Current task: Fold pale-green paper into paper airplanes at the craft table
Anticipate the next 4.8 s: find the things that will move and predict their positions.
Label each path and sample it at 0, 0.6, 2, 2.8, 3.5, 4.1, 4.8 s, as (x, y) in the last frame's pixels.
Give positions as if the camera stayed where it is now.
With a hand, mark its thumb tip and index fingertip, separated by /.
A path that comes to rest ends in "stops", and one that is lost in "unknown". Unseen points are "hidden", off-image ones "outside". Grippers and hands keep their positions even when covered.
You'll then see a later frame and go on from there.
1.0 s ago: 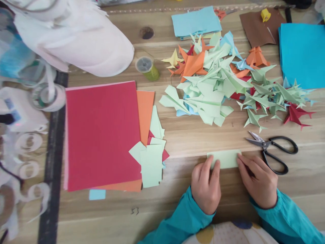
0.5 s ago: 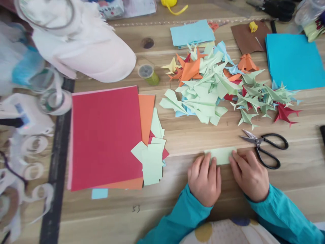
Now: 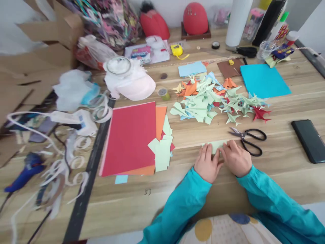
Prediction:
pale-green paper sheet: (217, 146) (215, 147) (217, 148) (217, 145) (215, 147) (212, 141) (214, 144)
left hand: (221, 162)/(219, 149) (214, 168)/(210, 151) (221, 166)/(217, 151) (221, 165)/(220, 153) (209, 155)/(209, 153) (211, 148)/(210, 148) (213, 151)/(214, 149)
right hand: (221, 149)/(224, 147) (224, 148)/(225, 148) (232, 154)/(231, 153) (220, 156)/(220, 156) (222, 155)/(220, 152) (217, 147)/(216, 148) (218, 149)/(213, 148)

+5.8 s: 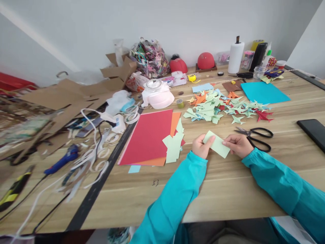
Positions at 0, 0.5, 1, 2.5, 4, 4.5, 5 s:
pale-green paper sheet: (217, 144) (219, 149) (221, 143) (219, 140) (218, 130) (217, 138) (218, 136)
left hand: (215, 136)/(214, 139) (218, 140)/(215, 137) (220, 145)/(222, 145) (218, 145)/(220, 145) (209, 135)/(203, 124) (216, 138)/(205, 125) (220, 143)/(219, 136)
right hand: (221, 143)/(223, 146) (222, 144)/(222, 146) (224, 144)/(221, 145) (225, 143)/(220, 143) (227, 136)/(227, 136) (225, 141)/(221, 138) (224, 141)/(222, 139)

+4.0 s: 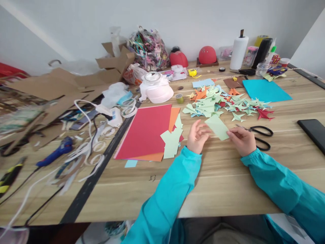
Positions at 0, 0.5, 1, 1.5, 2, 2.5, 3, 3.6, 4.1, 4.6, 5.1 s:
pale-green paper sheet: (218, 127) (216, 135) (218, 133) (219, 134) (218, 139) (219, 139) (221, 138) (219, 141) stops
left hand: (209, 132)/(203, 120) (215, 135)/(205, 122) (219, 140)/(219, 133) (221, 139)/(217, 139) (222, 140)/(217, 137) (221, 140)/(216, 130) (220, 144)/(224, 145) (221, 138)/(217, 137) (221, 138)/(218, 139) stops
right hand: (227, 133)/(226, 133) (225, 138)/(221, 135) (224, 139)/(222, 136) (223, 140)/(225, 131) (222, 141)/(223, 137) (222, 139)/(226, 139) (223, 139)/(226, 141) (223, 139)/(224, 139) (223, 141)/(223, 138) stops

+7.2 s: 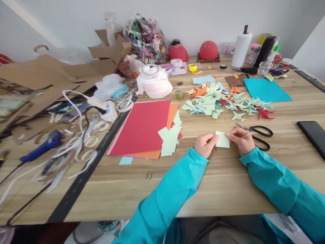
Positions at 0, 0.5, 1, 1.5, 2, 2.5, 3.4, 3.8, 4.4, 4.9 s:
pale-green paper sheet: (222, 140) (223, 138) (222, 137) (222, 137) (225, 147) (225, 150) (228, 143) (222, 145) (223, 142) (220, 148)
left hand: (220, 135)/(214, 148) (220, 135)/(212, 145) (220, 135)/(211, 145) (219, 136)/(217, 142) (223, 142)/(220, 149) (222, 142)/(216, 151) (223, 141)/(221, 145) (222, 140)/(220, 145) (220, 137)/(215, 143) (222, 139)/(221, 142)
right hand: (226, 135)/(229, 136) (227, 133)/(230, 135) (227, 133)/(230, 135) (227, 133)/(228, 135) (223, 138)/(224, 140) (221, 140)/(224, 143) (226, 133)/(228, 136) (223, 141)/(228, 143) (225, 134)/(226, 137) (220, 143)/(221, 144)

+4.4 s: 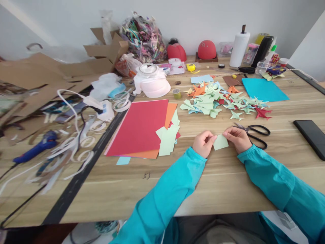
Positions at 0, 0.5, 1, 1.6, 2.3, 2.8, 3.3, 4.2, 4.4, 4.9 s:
pale-green paper sheet: (220, 142) (218, 147) (218, 147) (215, 144) (221, 152) (222, 153) (222, 153) (224, 142) (220, 137) (218, 146)
left hand: (217, 136)/(212, 142) (220, 138)/(219, 142) (219, 138)/(217, 141) (215, 134)/(213, 136) (220, 141)/(217, 147) (221, 143)/(219, 149) (221, 142)/(218, 148) (223, 142)/(219, 145) (221, 138)/(217, 143) (219, 137)/(218, 139)
right hand: (223, 133)/(224, 136) (218, 142)/(219, 144) (219, 142)/(222, 146) (218, 141)/(220, 143) (219, 140)/(223, 146) (218, 141)/(223, 147) (219, 140)/(223, 146) (225, 130)/(229, 138) (224, 131)/(224, 139) (218, 140)/(220, 148)

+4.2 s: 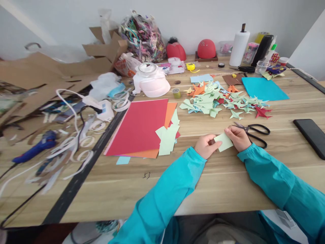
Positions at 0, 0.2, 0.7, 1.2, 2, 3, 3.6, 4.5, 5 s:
pale-green paper sheet: (223, 142) (220, 136) (217, 145) (217, 146) (217, 139) (221, 137) (218, 134) (229, 133) (222, 144)
left hand: (223, 141)/(218, 144) (220, 137)/(217, 142) (219, 136)/(218, 139) (217, 134)/(215, 140) (225, 142)/(216, 127) (225, 146)/(221, 130) (223, 140)/(216, 129) (218, 140)/(214, 150) (221, 142)/(220, 140)
right hand: (225, 129)/(229, 138) (224, 131)/(224, 138) (218, 140)/(220, 147) (220, 142)/(225, 152) (221, 135)/(224, 144) (225, 129)/(224, 135) (225, 131)/(221, 134) (227, 128)/(229, 129) (222, 133)/(223, 130)

